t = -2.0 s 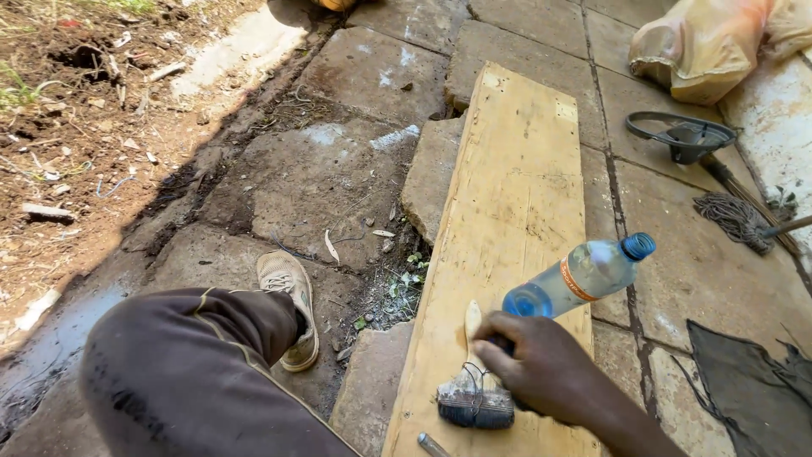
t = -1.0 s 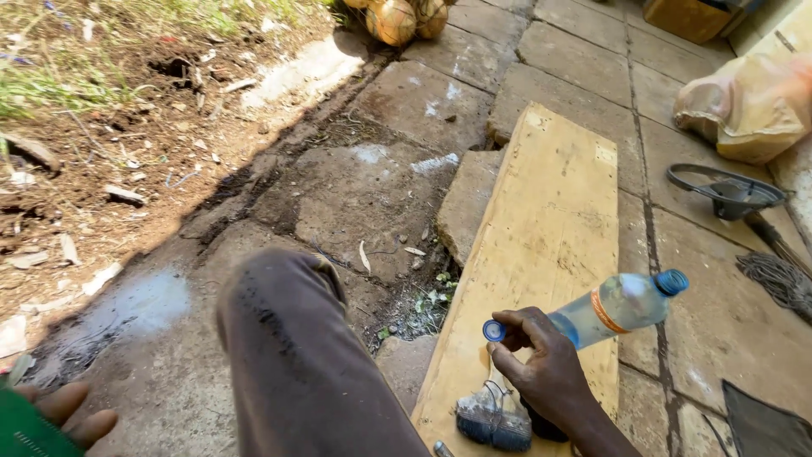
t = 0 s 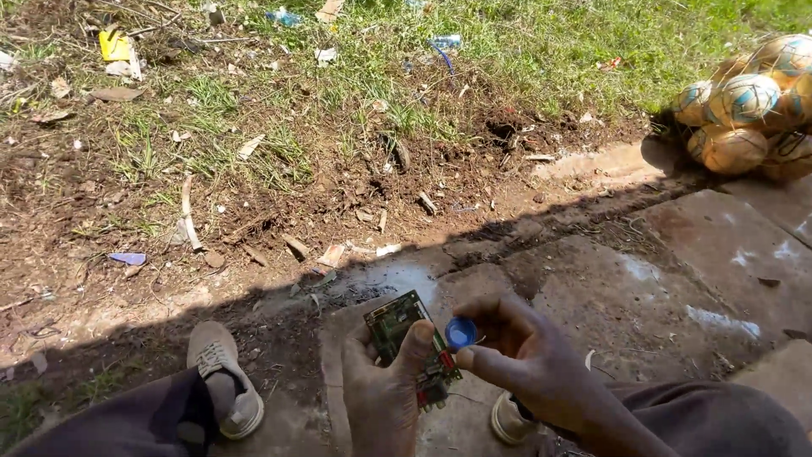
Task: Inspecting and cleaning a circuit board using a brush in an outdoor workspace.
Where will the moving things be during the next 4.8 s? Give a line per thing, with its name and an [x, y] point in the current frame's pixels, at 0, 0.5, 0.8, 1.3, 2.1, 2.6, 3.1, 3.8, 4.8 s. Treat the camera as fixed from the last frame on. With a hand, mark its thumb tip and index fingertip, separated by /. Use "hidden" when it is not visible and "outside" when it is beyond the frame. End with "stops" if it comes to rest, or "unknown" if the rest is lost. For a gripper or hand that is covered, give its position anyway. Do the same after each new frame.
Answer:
blue bottle cap: [461, 333] [464, 331] [469, 332] [498, 336] [496, 358] [495, 357] [487, 365] [489, 371] [503, 357]
green circuit board: [412, 348] [423, 348] [421, 351] [423, 358] [445, 372] [451, 374] stops
left hand: [423, 322]/[389, 320] [371, 316]/[402, 305] [356, 327]/[414, 298] [353, 335]/[445, 319] [382, 348]/[472, 343] [387, 351]/[470, 338] [387, 350]/[469, 330] [387, 352]/[474, 337] [391, 347]/[483, 354]
right hand: [457, 355]/[454, 323] [462, 358]/[455, 320] [473, 357]/[463, 314] [494, 357]/[497, 323] [495, 378]/[493, 342] [495, 385]/[489, 342] [488, 389]/[474, 341] [490, 397]/[474, 350] [509, 383]/[489, 335]

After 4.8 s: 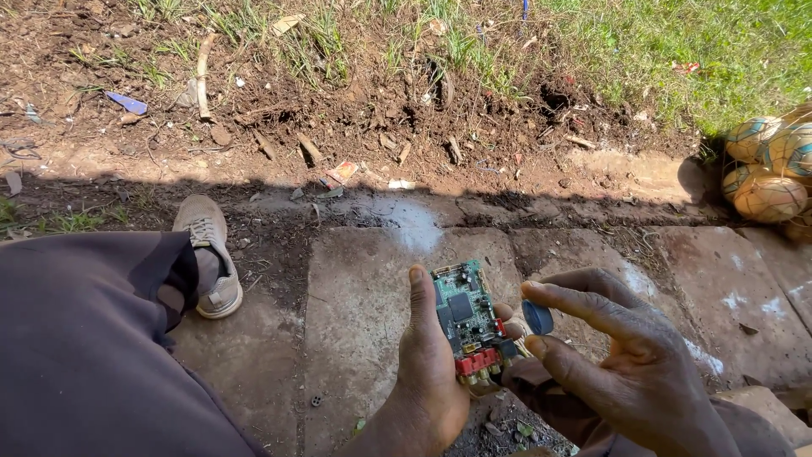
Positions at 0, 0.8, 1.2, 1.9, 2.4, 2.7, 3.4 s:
blue bottle cap: [537, 316] [534, 315] [534, 312] [530, 317] [536, 315] [530, 307] [547, 303]
left hand: [409, 271]/[505, 308] [412, 272]/[505, 308] [412, 272]/[505, 310] [413, 272]/[505, 309] [413, 272]/[505, 308] [414, 271]/[506, 309] [409, 272]/[489, 292]
right hand: [535, 344]/[527, 289] [523, 341]/[522, 294] [529, 338]/[521, 292] [523, 342]/[516, 293] [526, 338]/[521, 293] [523, 333]/[525, 282] [517, 327]/[541, 281]

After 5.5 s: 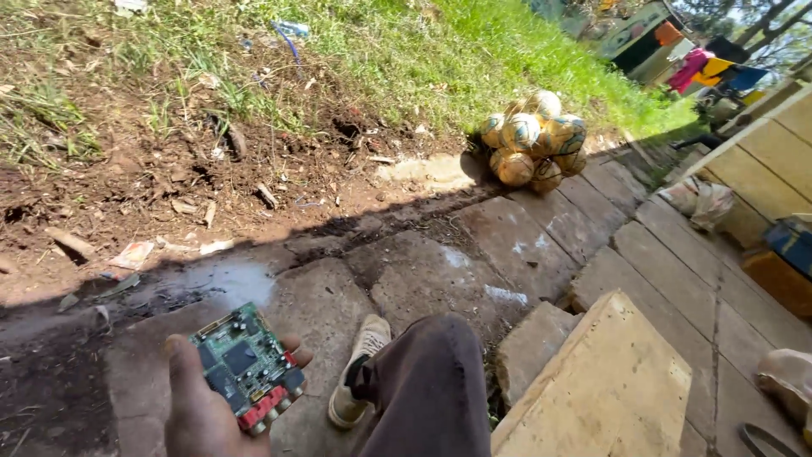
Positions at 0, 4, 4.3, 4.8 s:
green circuit board: [247, 367] [233, 383] [213, 371] [192, 355]
paintbrush with wooden handle: hidden hidden [440, 286] [264, 319]
left hand: [172, 339]/[259, 318] [147, 345]/[239, 317] [117, 352]/[231, 321] [109, 344]/[227, 327]

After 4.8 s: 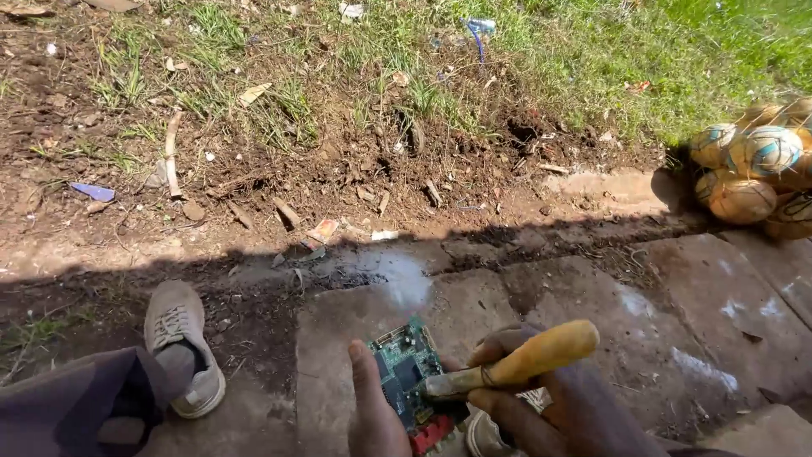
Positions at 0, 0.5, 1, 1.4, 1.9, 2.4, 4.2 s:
green circuit board: [411, 378] [422, 373] [424, 384] [434, 383] [434, 382] [422, 383] [374, 361]
paintbrush with wooden handle: [497, 372] [497, 400] [511, 406] [515, 428] [516, 410] [523, 365] [501, 429]
left hand: [347, 344]/[444, 358] [350, 345]/[446, 358] [358, 344]/[455, 354] [364, 340]/[460, 354] [367, 341]/[468, 362] [361, 338]/[460, 356] [402, 415]/[378, 352]
right hand: [481, 401]/[479, 371] [475, 410]/[470, 379] [484, 419]/[489, 390] [490, 437]/[487, 410] [492, 426]/[492, 402] [486, 402]/[488, 376] [486, 444]/[464, 406]

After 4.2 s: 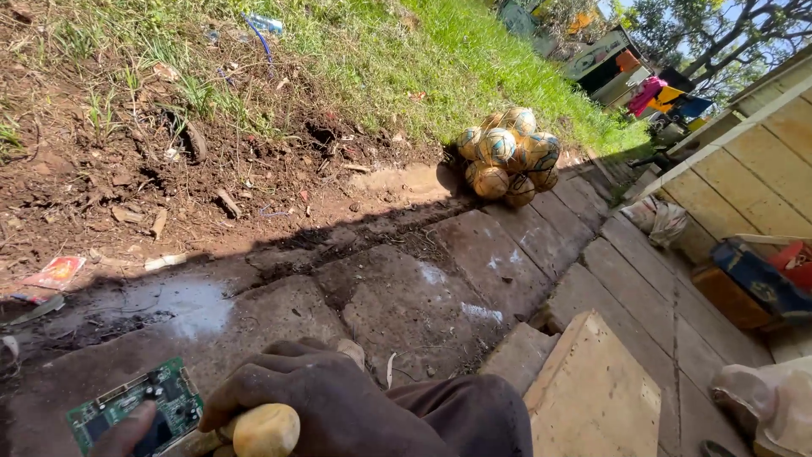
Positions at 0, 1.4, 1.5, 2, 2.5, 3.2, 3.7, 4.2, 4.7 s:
green circuit board: [137, 414] [183, 428] [193, 425] [178, 416] [159, 399] [237, 424] [243, 422] [232, 423] [175, 413]
paintbrush with wooden handle: [241, 435] [256, 455] [266, 425] [293, 392] [276, 428] [328, 397] [325, 393] [321, 390] [305, 367]
left hand: outside/[147, 401] [75, 403]/[220, 366] [78, 403]/[235, 382] [76, 402]/[215, 372] [28, 429]/[163, 345] [120, 380]/[258, 364] [186, 379]/[268, 355] [129, 385]/[267, 360] [28, 422]/[177, 341]
right hand: outside/[198, 428] outside/[220, 451] outside/[234, 436] [265, 425]/[279, 396] [237, 413]/[233, 429] [282, 404]/[307, 414] [278, 393]/[306, 410] [280, 376]/[275, 361] [280, 374]/[285, 352]

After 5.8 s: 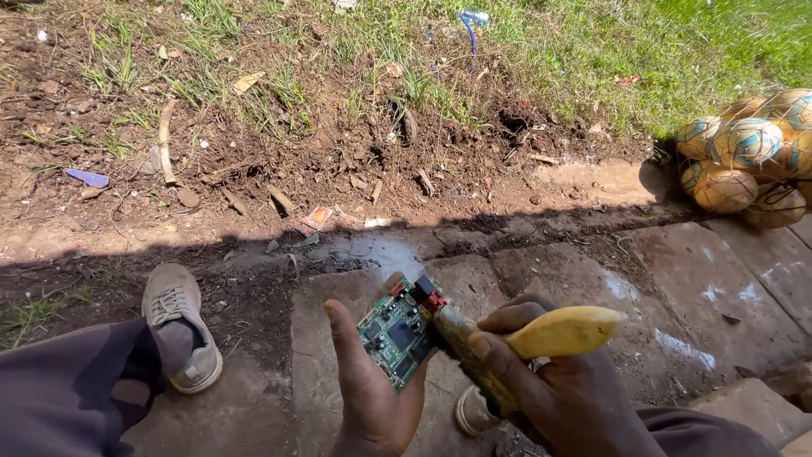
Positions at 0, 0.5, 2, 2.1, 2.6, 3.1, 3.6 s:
paintbrush with wooden handle: [514, 348] [501, 367] [483, 369] [482, 383] [478, 395] stops
left hand: [327, 306]/[405, 266] [308, 313]/[394, 274] [324, 314]/[423, 275] [324, 316]/[415, 280] [324, 318]/[418, 282] stops
right hand: [480, 340]/[478, 331] [468, 366]/[464, 355] [454, 376]/[451, 361] [453, 386]/[451, 378] [449, 405]/[449, 395] [445, 406]/[446, 394] [449, 396]/[454, 396]

